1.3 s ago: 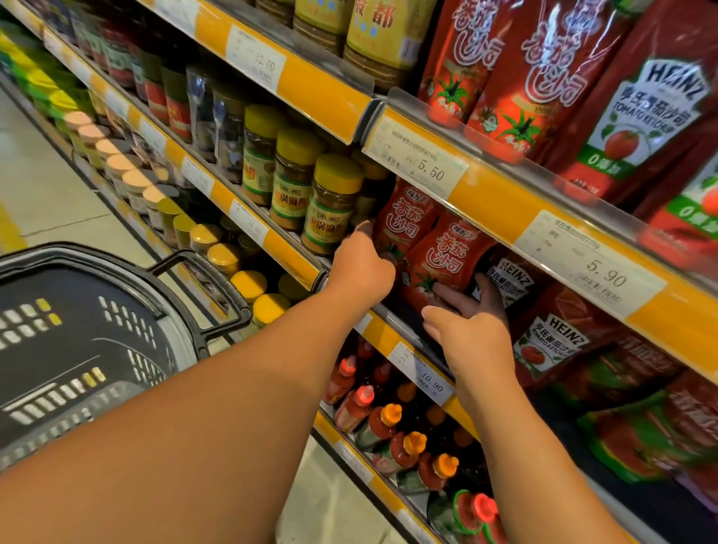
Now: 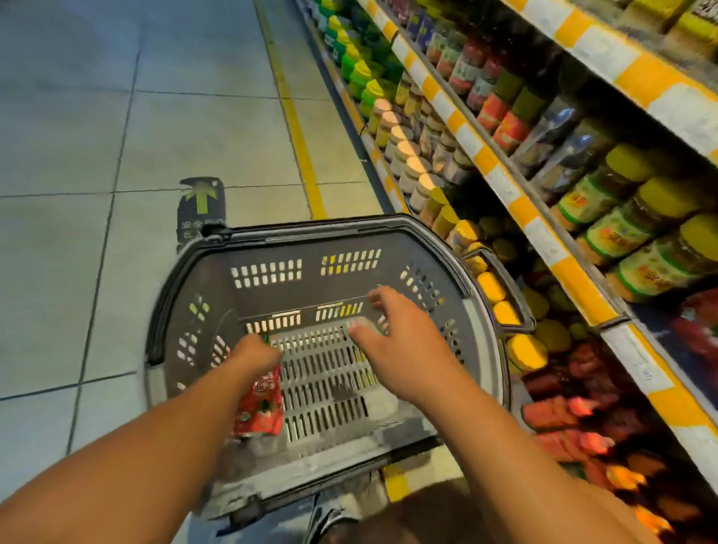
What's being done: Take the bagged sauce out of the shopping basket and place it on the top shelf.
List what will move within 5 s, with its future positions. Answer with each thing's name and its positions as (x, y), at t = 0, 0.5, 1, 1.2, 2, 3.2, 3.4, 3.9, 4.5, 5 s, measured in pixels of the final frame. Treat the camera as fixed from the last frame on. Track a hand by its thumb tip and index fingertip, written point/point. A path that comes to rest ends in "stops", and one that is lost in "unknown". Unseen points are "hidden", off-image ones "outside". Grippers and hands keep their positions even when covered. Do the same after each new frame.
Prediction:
red tomato sauce pouch with green top: (260, 393) (264, 386) (286, 385) (314, 363) (402, 339) outside outside outside outside outside
left hand: (276, 354)/(270, 360) (278, 400)/(258, 398) (297, 399)/(278, 394) (321, 380)/(311, 366) (406, 372)/(385, 305) outside outside (670, 391)/(671, 338) (661, 381)/(667, 339) (662, 378)/(665, 339)
right hand: (351, 318)/(366, 288) (340, 368)/(359, 342) (338, 365)/(354, 340) (341, 363)/(359, 341) (383, 329)/(388, 331) outside outside outside outside outside

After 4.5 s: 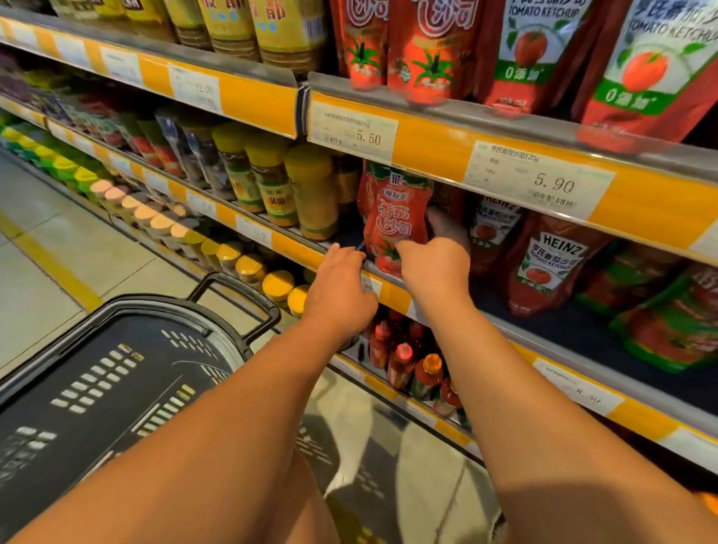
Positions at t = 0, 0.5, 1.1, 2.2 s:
left hand: (369, 289)/(359, 251) (369, 286)/(358, 252) (371, 284)/(359, 252) (675, 372)/(653, 300)
right hand: (398, 236)/(409, 229) (398, 249)/(419, 236) (442, 254)/(455, 241) (687, 331)/(684, 329)

